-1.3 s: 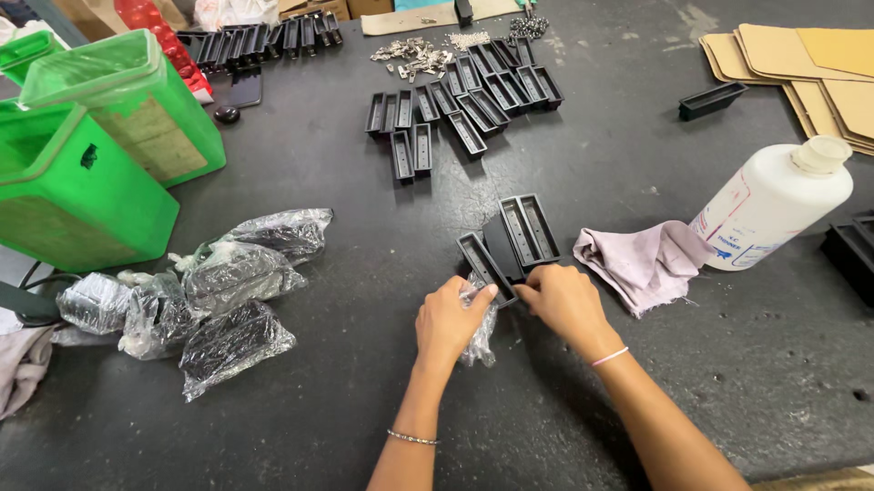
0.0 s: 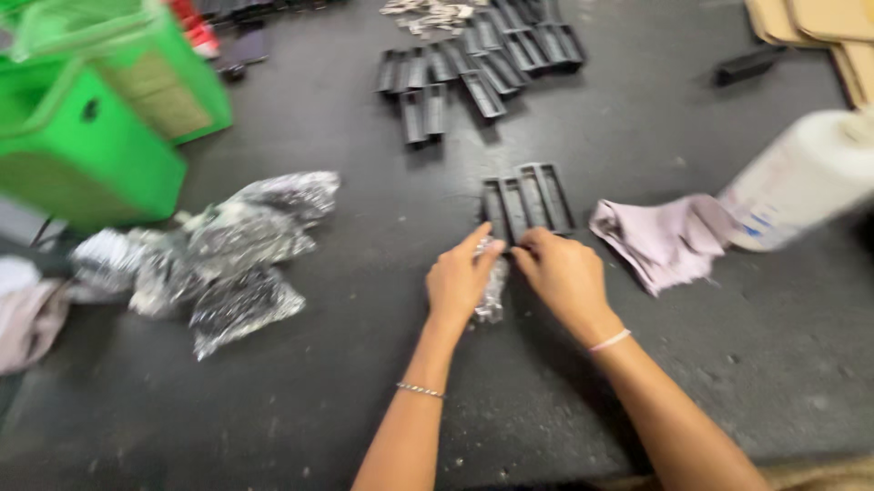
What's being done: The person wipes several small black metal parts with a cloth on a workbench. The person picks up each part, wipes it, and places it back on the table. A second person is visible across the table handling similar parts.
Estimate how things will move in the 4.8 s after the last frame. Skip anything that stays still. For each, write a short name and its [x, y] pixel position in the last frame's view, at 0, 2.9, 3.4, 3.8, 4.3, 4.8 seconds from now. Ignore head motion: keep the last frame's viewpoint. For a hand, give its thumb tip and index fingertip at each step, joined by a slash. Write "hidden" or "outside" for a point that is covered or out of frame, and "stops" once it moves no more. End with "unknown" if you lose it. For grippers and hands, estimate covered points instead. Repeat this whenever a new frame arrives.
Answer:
clear plastic parts bag: [246, 310] hidden [421, 261] [431, 254] [438, 256] [465, 264]
right hand: [517, 252]/[526, 247] [828, 283]/[822, 264] [484, 251]/[470, 247] [488, 256]/[478, 251] [473, 257]/[476, 228] [495, 240]/[490, 243]

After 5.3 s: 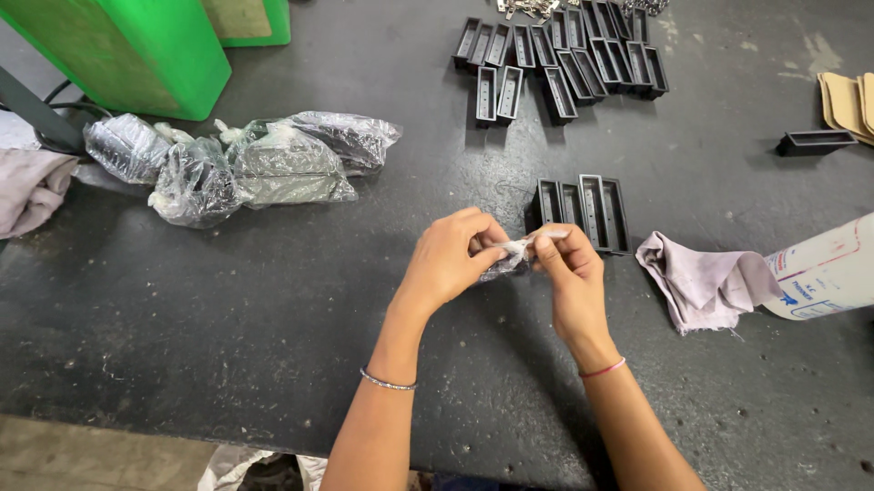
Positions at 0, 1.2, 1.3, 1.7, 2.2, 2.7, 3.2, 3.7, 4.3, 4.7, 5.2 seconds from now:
clear plastic parts bag: [508, 256] [503, 268] [508, 266] [499, 260] [512, 261] [505, 254] [498, 255] [482, 243] [483, 247] [471, 256] [501, 239]
left hand: [504, 254]/[500, 244] [506, 260]/[501, 249] [508, 259]/[504, 246] [510, 252]/[504, 244] [506, 253]/[500, 247] [499, 250]/[496, 240] [485, 235]/[489, 224] [449, 201]/[450, 195] [471, 198]/[470, 191] [475, 192]/[466, 199] [483, 201]/[472, 200]
right hand: [541, 240]/[535, 240] [528, 252]/[529, 249] [531, 248]/[527, 245] [525, 256]/[528, 239] [537, 247]/[528, 246] [529, 246]/[526, 245] [522, 250]/[521, 233] [516, 249]/[518, 253] [514, 259]/[509, 265] [498, 265]/[504, 255] [564, 238]/[572, 233]

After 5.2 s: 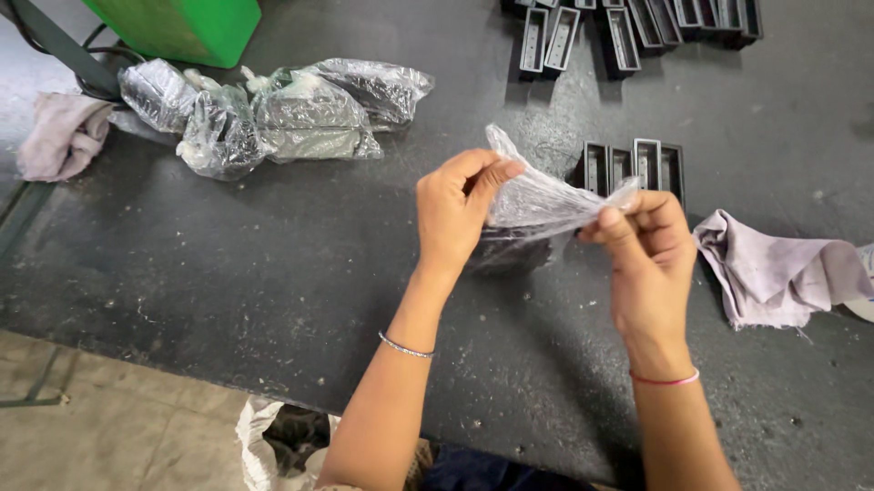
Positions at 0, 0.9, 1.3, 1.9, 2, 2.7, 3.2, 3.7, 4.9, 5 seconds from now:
black rectangular tray: hidden hidden hidden hidden hidden hidden hidden hidden [525, 192] [547, 181]
clear plastic parts bag: [535, 207] [554, 227] [542, 235] [540, 266] [551, 260] [537, 247] [575, 205] [513, 192] [455, 175] [456, 175]
left hand: [518, 164]/[507, 162] [553, 189]/[537, 178] [546, 190]/[536, 182] [572, 227]/[568, 213] [575, 233]/[571, 218] [502, 162]/[500, 157] [513, 161]/[536, 179] [456, 140]/[463, 148] [381, 147]/[411, 134] [384, 147]/[415, 135]
right hand: [607, 211]/[617, 205] [636, 216]/[647, 191] [581, 229]/[592, 219] [551, 280]/[549, 260] [538, 294]/[545, 271] [504, 301]/[530, 201] [578, 229]/[629, 153] [559, 225]/[577, 183] [548, 244]/[541, 223] [555, 237]/[552, 217]

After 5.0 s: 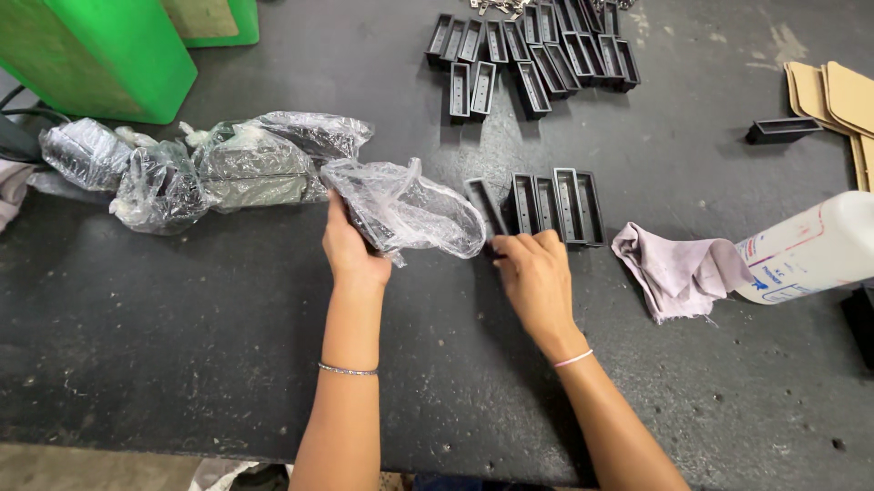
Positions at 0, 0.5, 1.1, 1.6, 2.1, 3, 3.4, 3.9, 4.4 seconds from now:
black rectangular tray: [486, 210] [504, 207] stops
black rectangular tray: hidden [406, 225] [470, 240] [482, 246] [526, 235] [467, 270] [480, 216] stops
clear plastic parts bag: [403, 211] [449, 223] [497, 244] [452, 235] [432, 276] [380, 164] [411, 168] [566, 311] outside
left hand: [331, 190]/[360, 177] [378, 187]/[408, 185] [455, 201]/[471, 205] [400, 188]/[414, 199] [427, 264]/[423, 248] [390, 185]/[384, 157] [412, 195]/[414, 170] [449, 263]/[437, 193] [368, 220]/[365, 204]
right hand: [500, 260]/[494, 242] [524, 244]/[521, 236] [484, 252]/[506, 212] [473, 258]/[477, 225] [523, 229]/[537, 205] [498, 337]/[457, 287] [467, 266]/[471, 194] [600, 333]/[581, 305] outside

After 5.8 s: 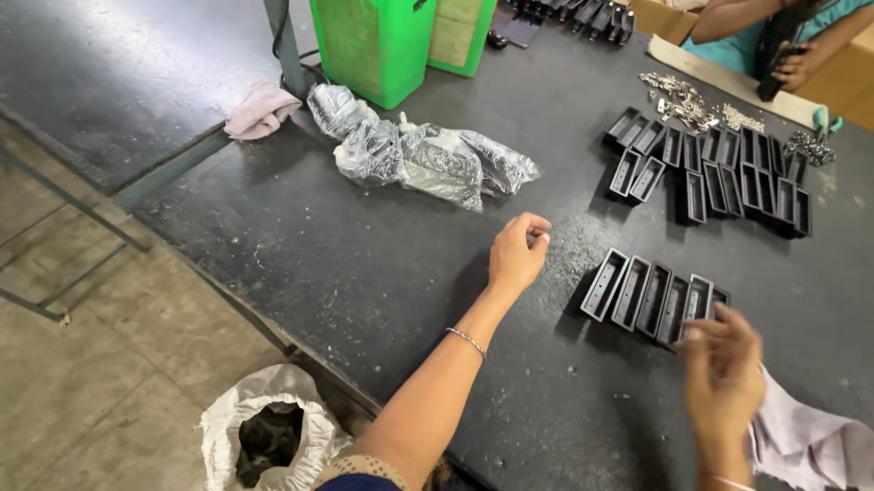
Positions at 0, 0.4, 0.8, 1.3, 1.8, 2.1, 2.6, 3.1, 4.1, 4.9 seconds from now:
black rectangular tray: [718, 303] [718, 303] [718, 303] [718, 303] [718, 303] [716, 322] [784, 356] [784, 353] [802, 366] [802, 366]
black rectangular tray: [696, 306] [696, 306] [696, 306] [696, 306] [696, 306] [698, 313] [764, 348] [774, 349] stops
black rectangular tray: [675, 311] [675, 311] [675, 311] [675, 311] [675, 311] [677, 309] [741, 338] [752, 340] stops
black rectangular tray: [654, 300] [654, 300] [654, 300] [654, 300] [654, 300] [658, 298] [722, 326] [730, 325] stops
black rectangular tray: [630, 293] [630, 293] [630, 293] [630, 293] [630, 293] [642, 285] [702, 310] [705, 313] [716, 317] [716, 317]
black rectangular tray: [604, 284] [604, 284] [604, 284] [604, 284] [605, 269] [616, 267] [675, 292] [681, 298] [692, 307] [692, 307]
knotted bag of black parts: [441, 168] [441, 168] [432, 180] [465, 223] [465, 223] [465, 223] [465, 223] [465, 223] [580, 265] [615, 279]
pale pink cloth: [813, 447] [813, 447] [813, 447] [813, 448] [849, 488] stops
left hand: [544, 237]/[543, 227] [501, 197]/[487, 170] [448, 172]/[423, 149] [577, 333]/[586, 251] [591, 337]/[612, 287] [600, 334]/[624, 290] [670, 364]/[692, 319] [681, 347]/[693, 280] [553, 244]/[559, 230] [604, 292]/[610, 276]
right hand: [692, 337]/[719, 313] [704, 340]/[732, 320] [722, 346]/[740, 332] [696, 358]/[713, 350] [680, 351]/[711, 336] [638, 354]/[663, 329] [728, 385]/[733, 372] [756, 394]/[754, 372] [652, 346]/[644, 337] [622, 302]/[634, 286]

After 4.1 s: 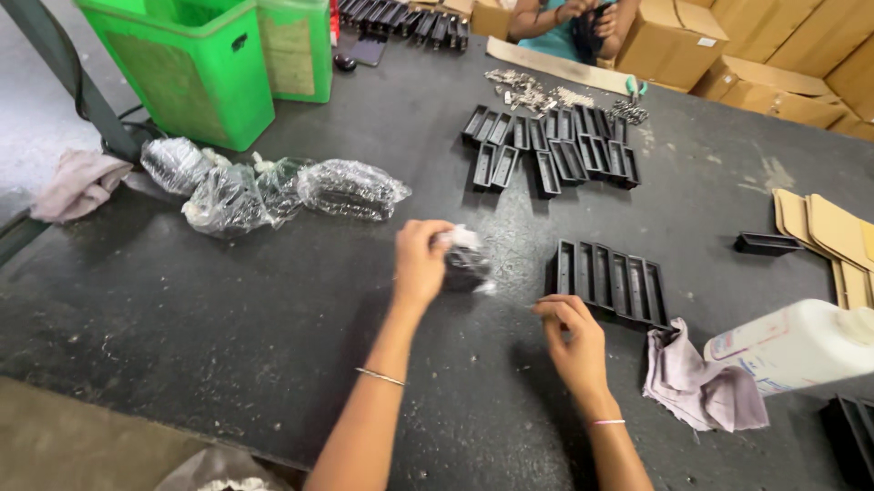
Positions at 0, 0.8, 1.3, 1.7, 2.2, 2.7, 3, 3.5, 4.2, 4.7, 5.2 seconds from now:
knotted bag of black parts: [464, 259] [486, 266] [499, 279] [507, 281] [500, 284] [502, 279] [503, 277] [493, 282] [495, 284] [497, 288] [484, 292]
left hand: [444, 245]/[446, 230] [495, 276]/[496, 261] [499, 286]/[500, 274] [498, 296]/[498, 285] [493, 298]/[490, 280] [492, 287]/[491, 278] [487, 281]/[482, 274] [466, 272]/[469, 270] [482, 275]/[477, 262] [481, 274]/[478, 261] [465, 265]/[459, 260]
right hand: [547, 313]/[539, 307] [509, 283]/[513, 265] [518, 292]/[521, 274] [510, 294]/[518, 284] [517, 291]/[511, 286] [500, 299]/[506, 284] [495, 298]/[502, 281] [485, 301]/[480, 295] [499, 290]/[500, 284] [503, 289]/[503, 292] [496, 296]/[502, 299]

